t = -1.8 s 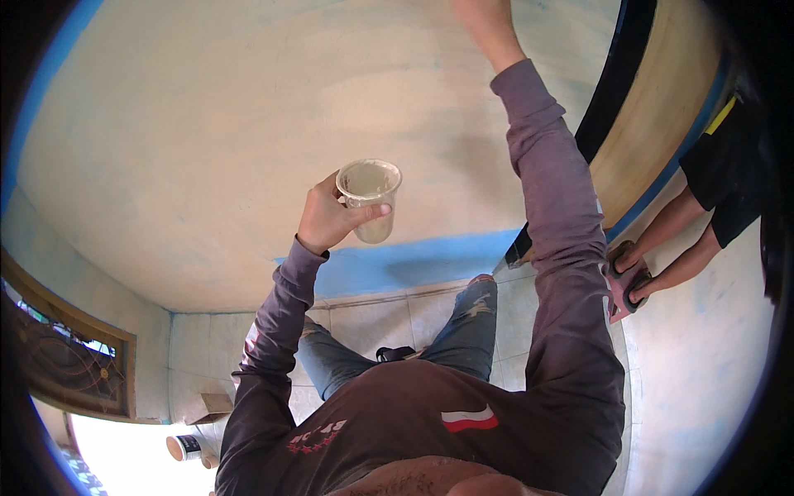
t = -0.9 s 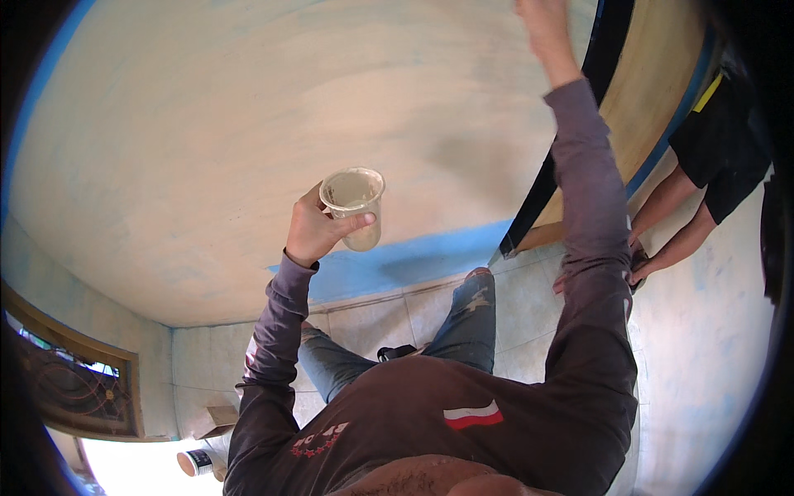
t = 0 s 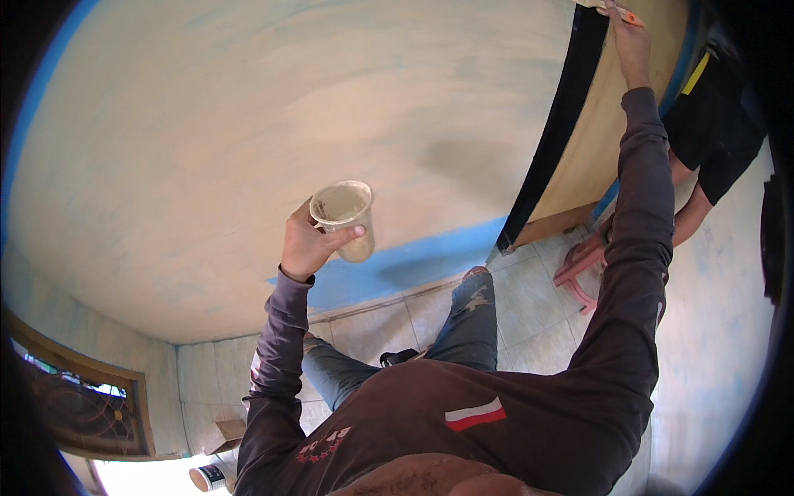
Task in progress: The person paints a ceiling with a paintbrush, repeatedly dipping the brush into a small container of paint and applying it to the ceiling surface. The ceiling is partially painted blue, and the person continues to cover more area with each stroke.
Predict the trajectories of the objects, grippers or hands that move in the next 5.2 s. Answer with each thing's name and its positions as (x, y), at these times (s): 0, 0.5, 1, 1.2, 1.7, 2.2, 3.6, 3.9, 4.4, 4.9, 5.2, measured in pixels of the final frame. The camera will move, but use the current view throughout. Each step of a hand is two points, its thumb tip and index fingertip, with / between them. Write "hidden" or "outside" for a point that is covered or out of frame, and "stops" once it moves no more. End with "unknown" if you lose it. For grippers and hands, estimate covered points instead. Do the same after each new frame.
paintbrush with orange-tipped handle: (604, 6) hidden hidden hidden hidden (619, 12) (574, 6) (587, 16) (607, 16) outside (586, 20)
right hand: (606, 3)/(601, 3) outside outside outside outside (622, 7)/(613, 9) outside (584, 13)/(585, 12) (602, 6)/(601, 5) outside (580, 19)/(584, 17)

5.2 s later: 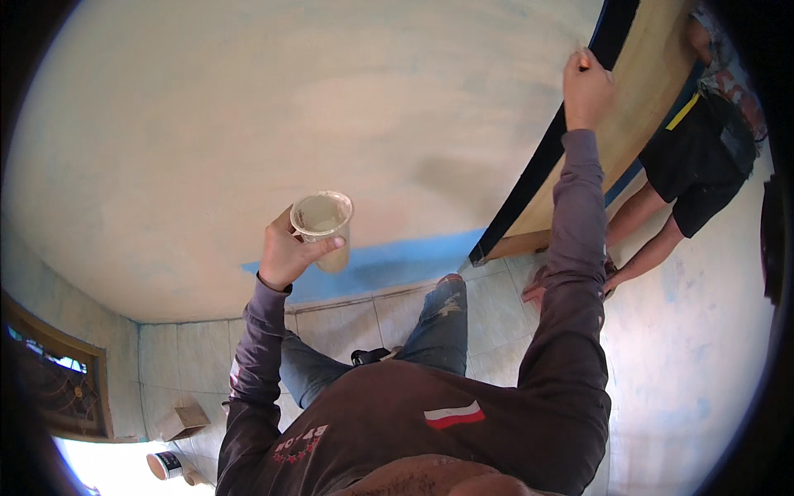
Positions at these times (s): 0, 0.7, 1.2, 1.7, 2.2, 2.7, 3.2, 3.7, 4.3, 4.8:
clear plastic cup of paint: (324, 227) (321, 226) (324, 227) (328, 230) (325, 229) (328, 229) (330, 226) (336, 223) (345, 235) (343, 236)
paintbrush with orange-tipped handle: (583, 55) (425, 28) (412, 101) (394, 24) (465, 16) (523, 17) (489, 58) (394, 185) (362, 203) (371, 200)
left hand: (340, 241)/(321, 206) (336, 240)/(319, 206) (340, 243)/(321, 206) (344, 249)/(327, 210) (342, 247)/(325, 209) (343, 248)/(328, 209) (344, 247)/(330, 208) (348, 253)/(334, 209) (355, 265)/(343, 215) (353, 266)/(340, 217)
right hand: (578, 53)/(582, 51) (422, 29)/(425, 17) (441, 93)/(426, 96) (407, 26)/(399, 26) outside (530, 19)/(529, 20) (515, 61)/(502, 54) (405, 178)/(403, 171) (359, 211)/(362, 199) (372, 195)/(376, 190)

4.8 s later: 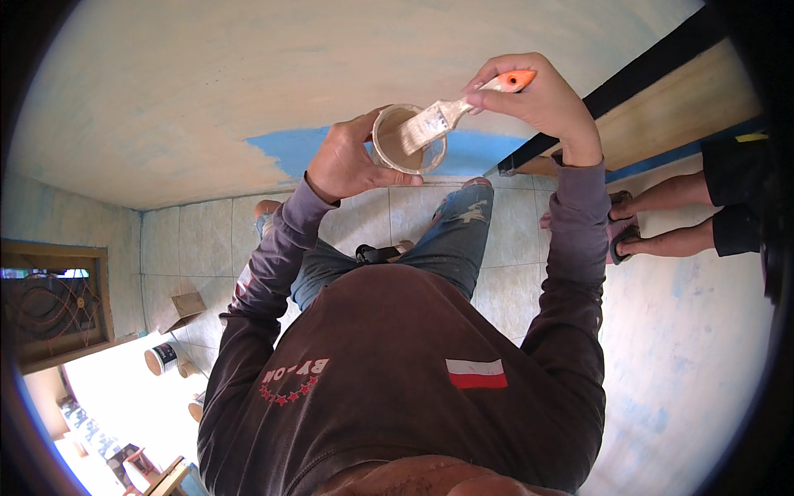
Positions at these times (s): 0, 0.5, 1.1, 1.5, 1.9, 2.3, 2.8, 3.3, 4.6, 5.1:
clear plastic cup of paint: (408, 141) (417, 153) (404, 143) (408, 133) (447, 89) (489, 37) (482, 49) (477, 53) (457, 50) (476, 55)
paintbrush with orange-tipped handle: (463, 107) (459, 127) (472, 123) (489, 126) (560, 70) outside hidden hidden hidden hidden
left hand: (417, 183)/(406, 116) (423, 195)/(416, 126) (416, 188)/(406, 120) (428, 168)/(414, 107) (470, 116)/(446, 58) (517, 61)/(486, 10) (508, 71)/(480, 21) (506, 71)/(475, 25) (487, 64)/(454, 23) (505, 74)/(469, 26)
right hand: (469, 101)/(471, 94) (454, 122)/(457, 120) (489, 103)/(487, 109) (517, 115)/(508, 119) (597, 80)/(581, 73) (677, 9)/outside unknown

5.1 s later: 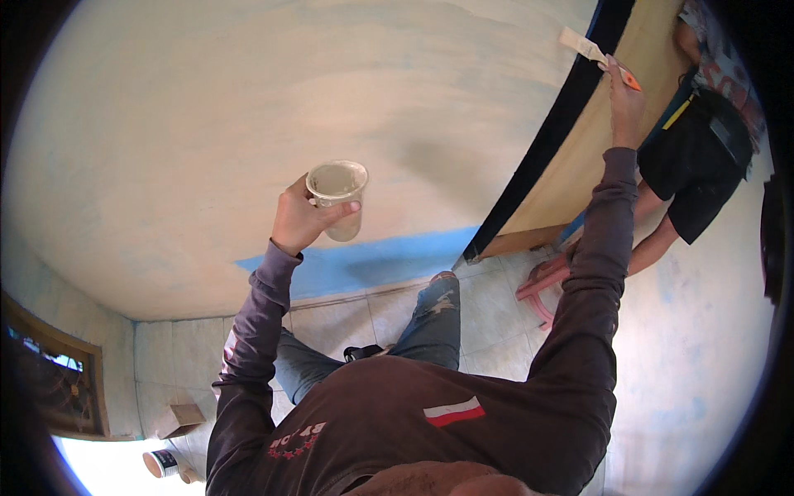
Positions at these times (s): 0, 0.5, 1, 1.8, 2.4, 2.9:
paintbrush with orange-tipped handle: (599, 57) (554, 40) (344, 19) (331, 8) (545, 55) (604, 42)
left hand: (355, 204)/(336, 175) (352, 204)/(330, 176) (344, 204)/(325, 179) (342, 204)/(321, 181) (347, 207)/(329, 178) (345, 207)/(328, 180)
right hand: (613, 62)/(610, 59) (545, 35)/(548, 36) (319, 36)/(336, 36) (342, 6)/(342, 5) (553, 59)/(551, 54) (602, 41)/(607, 42)

